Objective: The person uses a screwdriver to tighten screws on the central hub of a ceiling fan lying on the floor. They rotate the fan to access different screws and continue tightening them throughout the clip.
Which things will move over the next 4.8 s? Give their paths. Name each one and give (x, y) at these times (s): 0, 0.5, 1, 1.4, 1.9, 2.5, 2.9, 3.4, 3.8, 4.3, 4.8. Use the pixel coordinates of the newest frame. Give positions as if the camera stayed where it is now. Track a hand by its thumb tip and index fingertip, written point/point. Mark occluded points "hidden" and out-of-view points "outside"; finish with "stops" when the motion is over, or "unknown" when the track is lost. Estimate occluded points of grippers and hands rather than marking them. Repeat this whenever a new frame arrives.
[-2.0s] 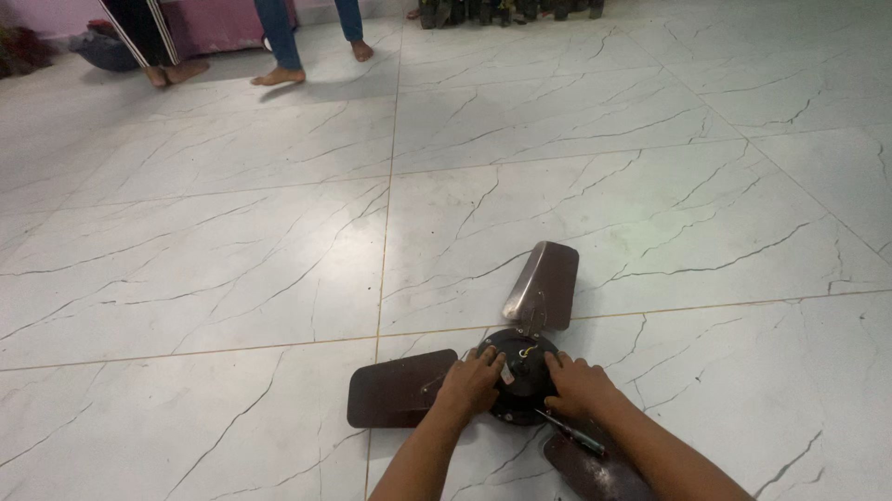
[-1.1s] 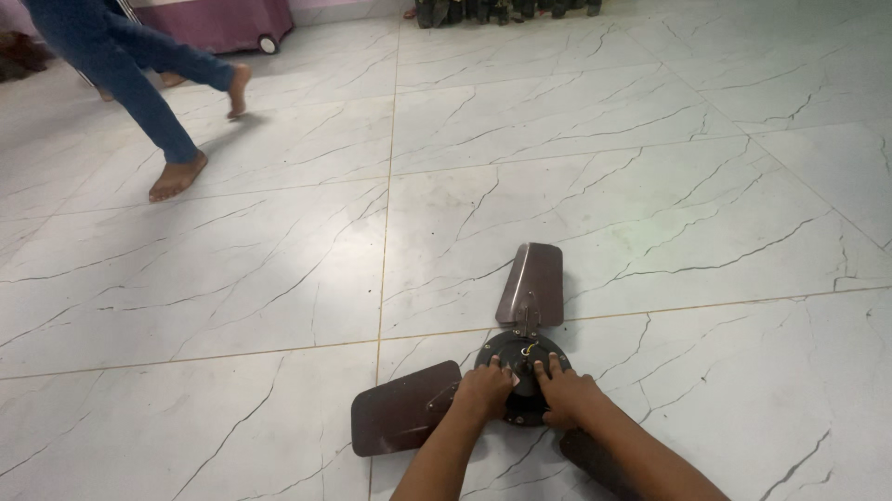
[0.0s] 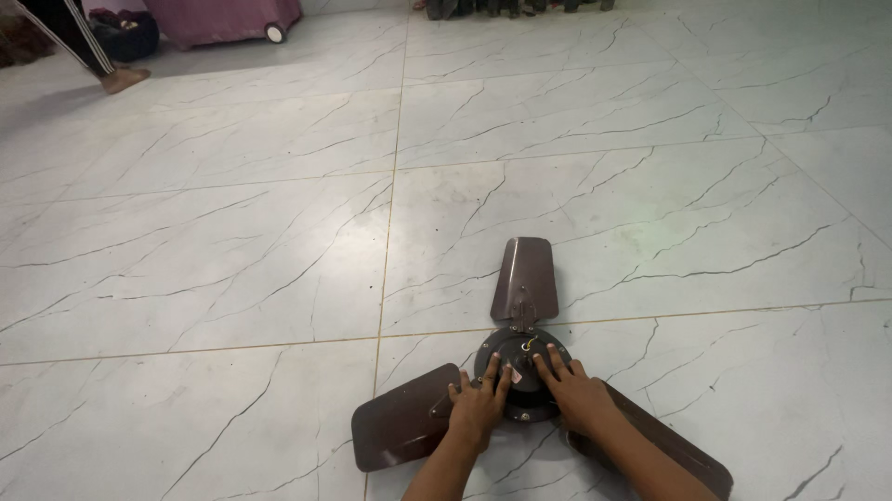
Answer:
left hand: (485, 421)/(510, 361) (478, 449)/(506, 369) (508, 418)/(508, 361) (505, 402)/(506, 364) (496, 396)/(503, 363) (506, 402)/(507, 379) (501, 409)/(508, 397) (511, 405)/(513, 392) (513, 405)/(515, 385) (506, 396)/(518, 376) (496, 393)/(519, 372)
right hand: (568, 407)/(538, 355) (568, 405)/(537, 354) (564, 411)/(559, 360) (567, 402)/(570, 388) (588, 400)/(579, 375) (590, 402)/(591, 368) (597, 387)/(594, 371) (594, 372)/(588, 359) (593, 363)/(587, 354) (590, 362)/(585, 353) (568, 379)/(563, 366)

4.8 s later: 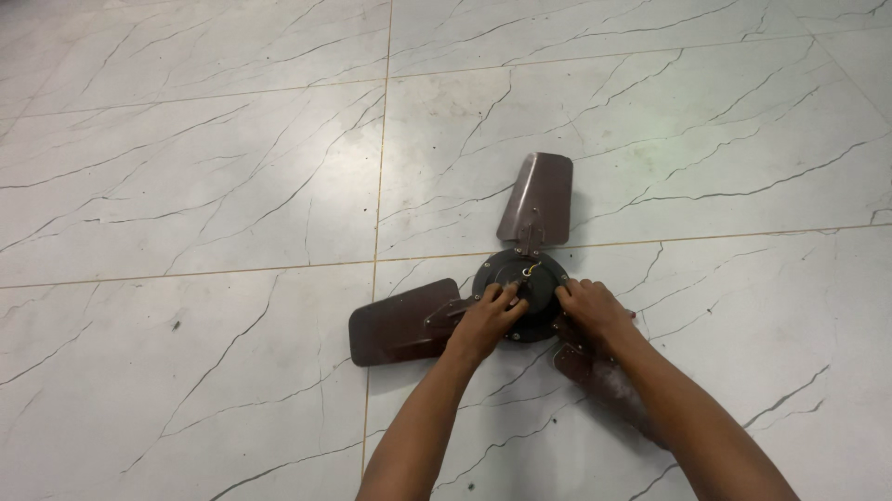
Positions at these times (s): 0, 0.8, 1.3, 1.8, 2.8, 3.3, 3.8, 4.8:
slim screwdriver: hidden hidden (552, 313) (552, 294) (576, 274) (593, 269) (591, 270) (584, 266)
left hand: (502, 319)/(525, 301) (529, 327)/(525, 305) (541, 286)/(538, 288) (532, 295)/(518, 284) (504, 325)/(500, 285) (508, 330)/(503, 311) stops
right hand: (572, 307)/(567, 295) (570, 292)/(564, 284) (540, 281)/(539, 266) (574, 311)/(568, 297) (588, 261)/(595, 264) (592, 260)/(600, 267) (589, 261)/(597, 263) (585, 258)/(594, 261)

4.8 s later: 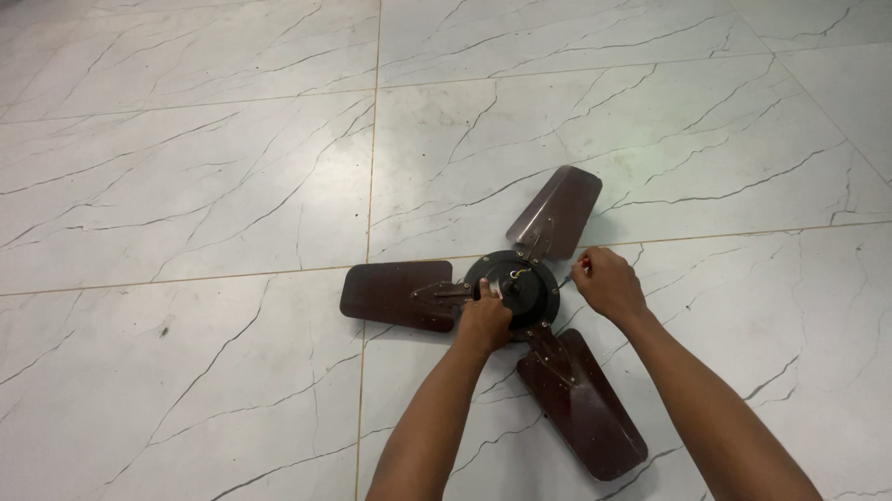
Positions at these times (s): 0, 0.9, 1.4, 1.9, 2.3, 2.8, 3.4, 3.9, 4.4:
slim screwdriver: (574, 273) (564, 287) (563, 290) (562, 292) (560, 293) (562, 291) (558, 293) stops
right hand: (575, 264)/(584, 267) (566, 281)/(572, 285) (568, 285)/(571, 286) (574, 285)/(575, 296) (574, 288)/(582, 298) (573, 289)/(579, 292) (564, 290)/(576, 282) (568, 292)/(572, 286) (569, 296)/(574, 291)

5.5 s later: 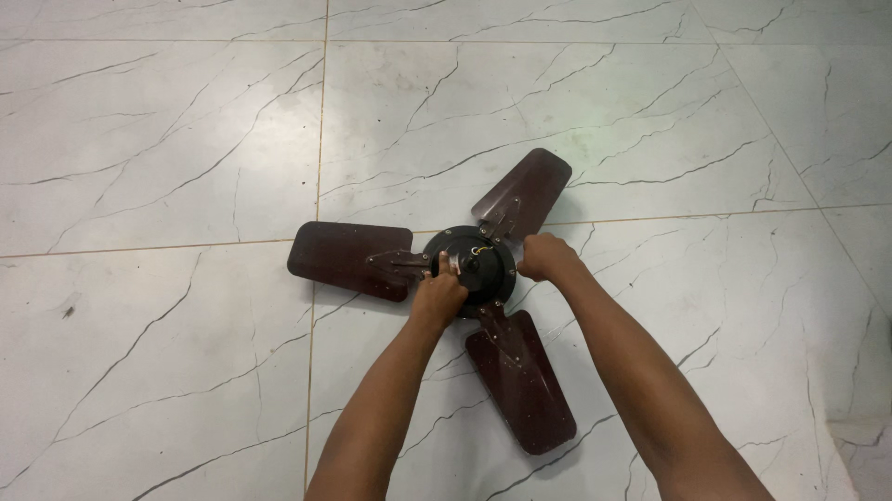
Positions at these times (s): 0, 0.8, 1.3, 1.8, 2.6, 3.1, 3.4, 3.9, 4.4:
left hand: (449, 293)/(452, 290) (452, 290)/(453, 290) (456, 294)/(457, 292) (454, 295)/(455, 295) (453, 296)/(458, 288) (451, 295)/(453, 293) (450, 288)/(454, 277) (451, 290)/(456, 273) (453, 286)/(456, 266)

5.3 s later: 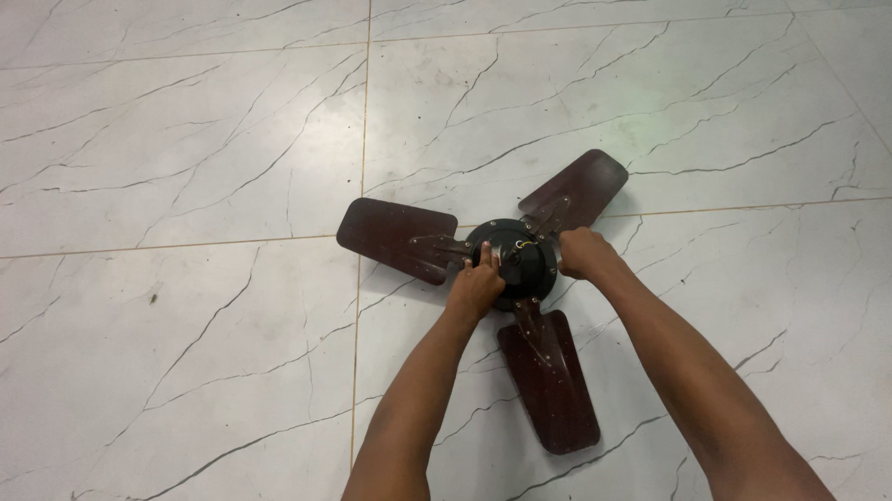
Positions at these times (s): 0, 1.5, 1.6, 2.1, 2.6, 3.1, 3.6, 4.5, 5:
left hand: (487, 280)/(492, 265) (485, 274)/(489, 250) (485, 275)/(489, 252) (488, 275)/(492, 251) (490, 276)/(494, 252) (491, 297)/(493, 256) (524, 290)/(518, 273) (527, 311)/(526, 274) (526, 316)/(537, 275)
right hand: (567, 264)/(570, 255) (558, 257)/(561, 242) (556, 256)/(558, 243) (555, 263)/(565, 250) (558, 262)/(568, 253) (560, 259)/(564, 248) (558, 250)/(561, 241) stops

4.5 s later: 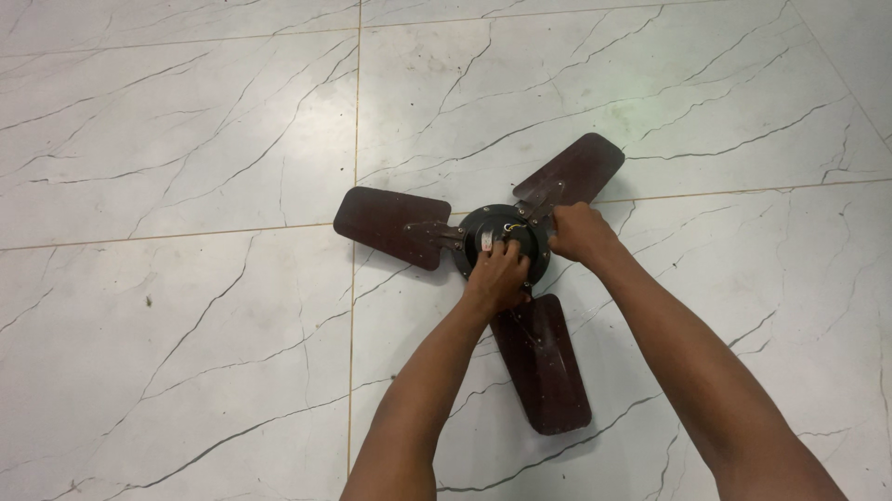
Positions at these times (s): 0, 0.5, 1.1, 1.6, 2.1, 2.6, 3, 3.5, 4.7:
left hand: (522, 300)/(521, 264) (522, 306)/(532, 265) (516, 311)/(534, 270) (512, 298)/(531, 277) stops
right hand: (555, 240)/(559, 230) (552, 236)/(560, 234) (552, 242)/(562, 233) (551, 250)/(560, 244) (552, 252)/(558, 245) (550, 254)/(558, 247) (555, 255)/(560, 251) (547, 257)/(549, 251) (541, 258)/(545, 250)

